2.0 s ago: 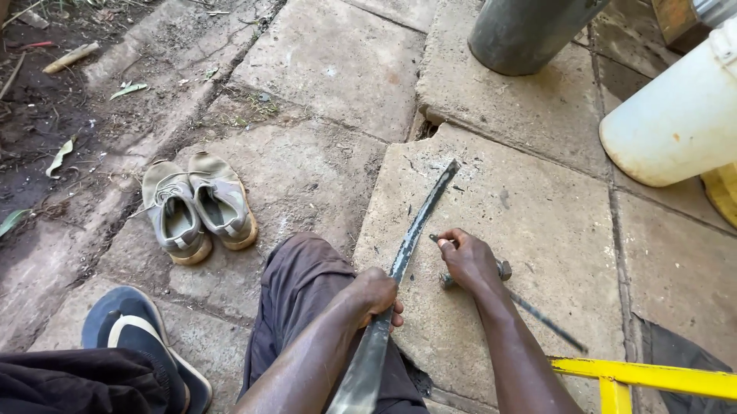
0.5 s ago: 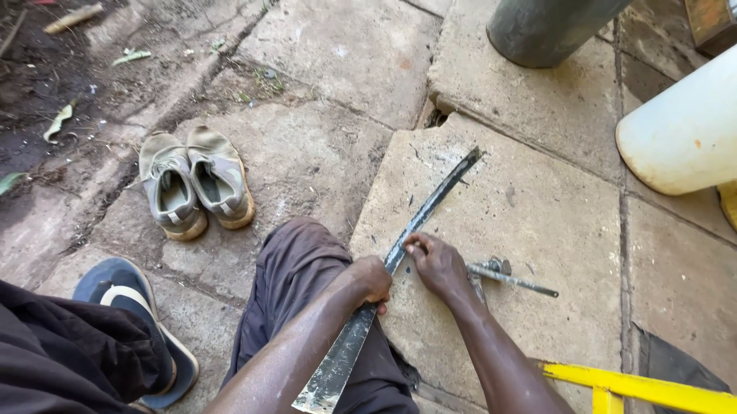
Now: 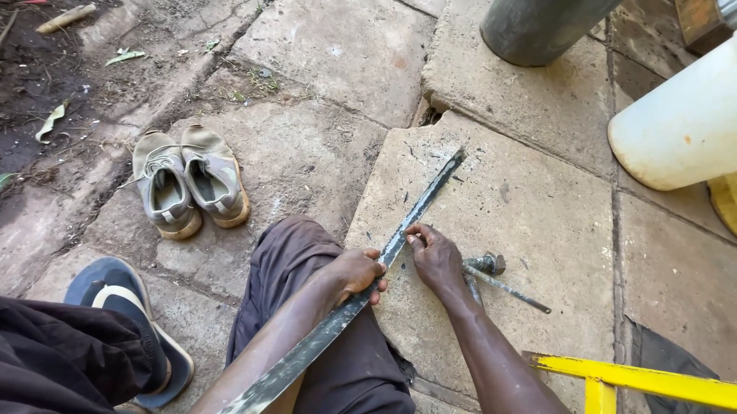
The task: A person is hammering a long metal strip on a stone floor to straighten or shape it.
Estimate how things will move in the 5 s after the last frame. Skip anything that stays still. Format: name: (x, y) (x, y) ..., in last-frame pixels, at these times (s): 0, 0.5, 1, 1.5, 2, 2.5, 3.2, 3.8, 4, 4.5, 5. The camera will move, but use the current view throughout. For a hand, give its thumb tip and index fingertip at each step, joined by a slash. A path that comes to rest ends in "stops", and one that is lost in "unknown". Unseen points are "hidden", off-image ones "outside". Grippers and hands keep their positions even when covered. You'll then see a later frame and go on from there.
long dark metal strip: (378, 276) (371, 275) (369, 277) (369, 261) (364, 266) (370, 255) (373, 256) (367, 266) stops
thin hacksaw blade: (484, 277) (473, 287) (467, 275) (468, 293) (463, 302) (465, 303) (464, 322) (463, 323) (463, 322) (455, 353) (456, 359)
left hand: (380, 265)/(373, 254) (375, 260)/(370, 249) (377, 261)/(372, 246) (377, 260)/(368, 240) (375, 258)/(367, 236) (374, 262)/(369, 248) (374, 243)/(371, 261) (379, 218)/(379, 247) (378, 240)/(381, 260) (373, 246)/(376, 249) (373, 247)/(375, 248)
right hand: (413, 241)/(407, 237) (404, 244)/(398, 240) (402, 239)/(395, 234) (398, 254)/(386, 248) (389, 263)/(379, 256) (386, 259)/(378, 253) (392, 262)/(382, 255) (388, 278)/(375, 270) (390, 272)/(379, 267) (392, 277)/(385, 268) (382, 274)/(379, 264)

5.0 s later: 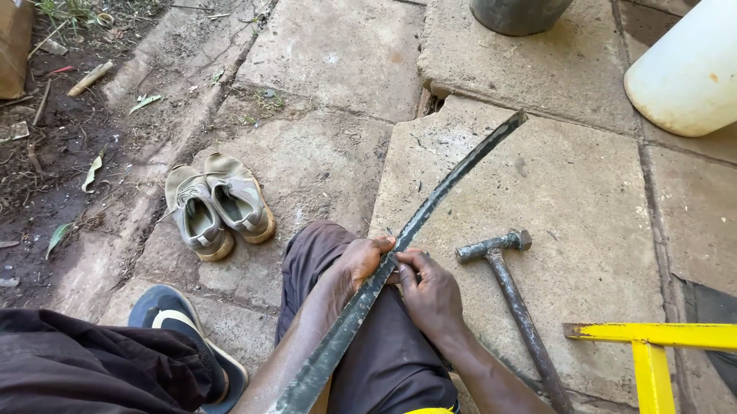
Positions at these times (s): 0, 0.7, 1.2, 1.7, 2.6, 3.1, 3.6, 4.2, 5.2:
long dark metal strip: (387, 265) (384, 268) (386, 266) (386, 261) (385, 261) (386, 261) (386, 260) (404, 259) (394, 275)
thin hacksaw blade: (486, 343) (486, 346) (484, 335) (483, 346) (479, 362) (459, 386) (444, 318) (431, 264) (490, 327)
left hand: (392, 242)/(395, 244) (389, 245)/(394, 242) (387, 242)/(397, 243) (386, 239)/(396, 238) (388, 234)/(399, 235) (391, 235)/(404, 234) (391, 236)/(403, 236) (411, 265)/(417, 273) (395, 265)/(403, 255)
right hand: (401, 268)/(398, 258) (396, 271)/(394, 260) (394, 277)/(389, 267) (394, 282)/(389, 272) (366, 323)/(357, 311) (355, 345)/(348, 333) (320, 412)/(307, 404) (434, 269)/(427, 261) (423, 274)/(416, 267)

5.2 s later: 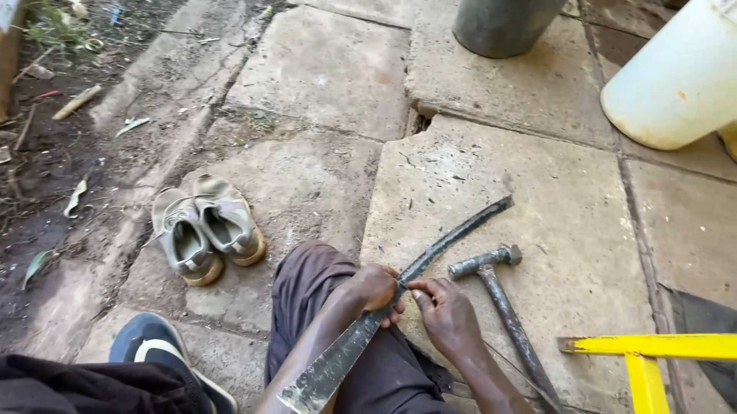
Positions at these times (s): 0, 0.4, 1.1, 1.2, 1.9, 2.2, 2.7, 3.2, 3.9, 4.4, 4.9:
long dark metal strip: (391, 297) (397, 295) (394, 290) (397, 293) (384, 299) (383, 304) (381, 310) (381, 309) (380, 312) (378, 309) (376, 300)
thin hacksaw blade: (489, 348) (492, 361) (490, 350) (490, 349) (495, 347) hidden hidden hidden (481, 366) (437, 295) (462, 360)
left hand: (392, 287)/(400, 276) (394, 291)/(405, 289) (396, 301)/(405, 304) (395, 299)/(401, 302) (393, 300)/(400, 303) (388, 307)/(394, 318) (387, 306)/(397, 300) (387, 305)/(396, 303) (391, 309)/(399, 311) (394, 297)/(393, 308) (380, 277)/(392, 283)
right hand: (420, 295)/(413, 288) (422, 289)/(417, 284) (418, 285)/(412, 281) (413, 288)/(408, 288) (425, 286)/(425, 288) (426, 288)/(425, 288) (414, 297)/(413, 301) (412, 300)/(413, 303) (413, 294)/(412, 294) (438, 288)/(430, 287) (434, 285)/(427, 272)

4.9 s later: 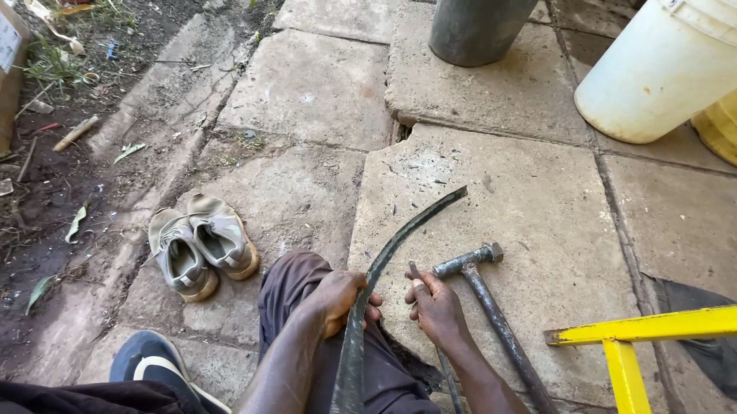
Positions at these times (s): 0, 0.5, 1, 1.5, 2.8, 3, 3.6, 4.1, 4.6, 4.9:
long dark metal strip: (359, 305) (367, 263) (331, 253) (337, 257) (281, 238) (278, 238) (278, 235) (288, 236) (281, 238) (286, 234)
thin hacksaw blade: (441, 354) (411, 299) (423, 300) hidden (450, 350) stops
metal hammer: (492, 314) (492, 314) (492, 314) hidden (503, 263) (479, 259) (458, 256) (441, 273) (414, 271) (400, 269)
left hand: (362, 282)/(374, 286) (362, 270)/(367, 255) (345, 245)/(359, 251) (335, 237)/(350, 248) (298, 238)/(304, 239) (298, 238)/(304, 240) (301, 238)/(306, 239) (316, 244)/(316, 242) stops
right hand: (416, 285)/(409, 273) (399, 294)/(389, 314) (411, 318)/(391, 293) unknown

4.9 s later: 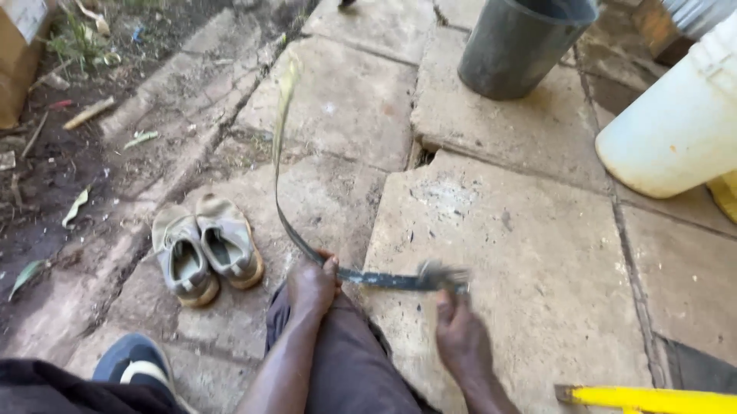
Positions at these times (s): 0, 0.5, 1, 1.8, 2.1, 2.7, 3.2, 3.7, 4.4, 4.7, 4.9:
long dark metal strip: (304, 246) (308, 248) (309, 249) (331, 252) (328, 251) (332, 252) (342, 257) (344, 250) (326, 255) stops
metal hammer: (455, 316) (456, 298) (452, 298) (445, 304) (435, 313) (472, 313) (468, 328) (492, 325) (521, 313) (514, 329) (520, 313)
left hand: (331, 263)/(332, 259) (333, 261)/(332, 258) (337, 261)/(339, 257) (342, 255)/(351, 264) (347, 262)/(351, 270) (353, 263)/(350, 272) (360, 262)/(355, 272) (357, 265)/(357, 273) (349, 267)/(350, 274) stops
right hand: (451, 295)/(450, 305) (444, 279)/(440, 296) (442, 280)/(435, 291) (439, 279)/(427, 293) (428, 283)/(424, 299) (461, 291)/(458, 307) (457, 295)/(456, 311) (481, 294)/(482, 313) (520, 271)/(511, 301) (505, 294)/(499, 324) (517, 277)/(509, 303)

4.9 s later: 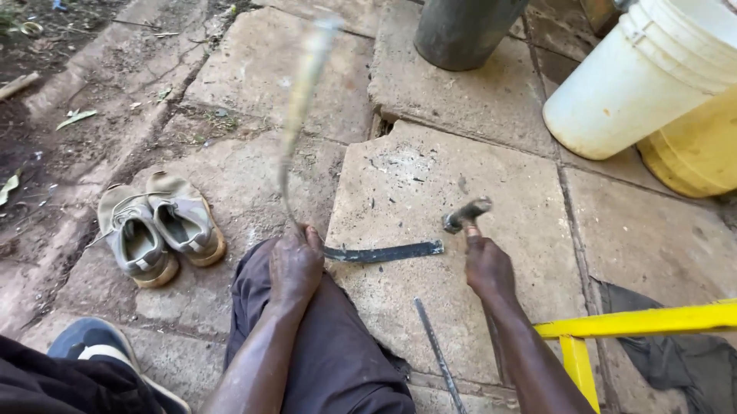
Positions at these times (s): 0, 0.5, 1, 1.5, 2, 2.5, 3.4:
metal hammer: (480, 262) (458, 263) (429, 282) (448, 278) (459, 263) (459, 268) (455, 279)
left hand: (312, 229)/(316, 236) (316, 231)/(316, 236) (317, 231)/(319, 238) (321, 229)/(322, 237) (315, 229)/(316, 235) (307, 223)/(311, 228) (298, 232)/(297, 221)
right hand: (477, 229)/(471, 255) (442, 243)/(441, 266) (418, 252)/(423, 269) (433, 250)/(437, 276) (441, 233)/(446, 260) (456, 243)/(458, 268) (431, 303)/(441, 301)

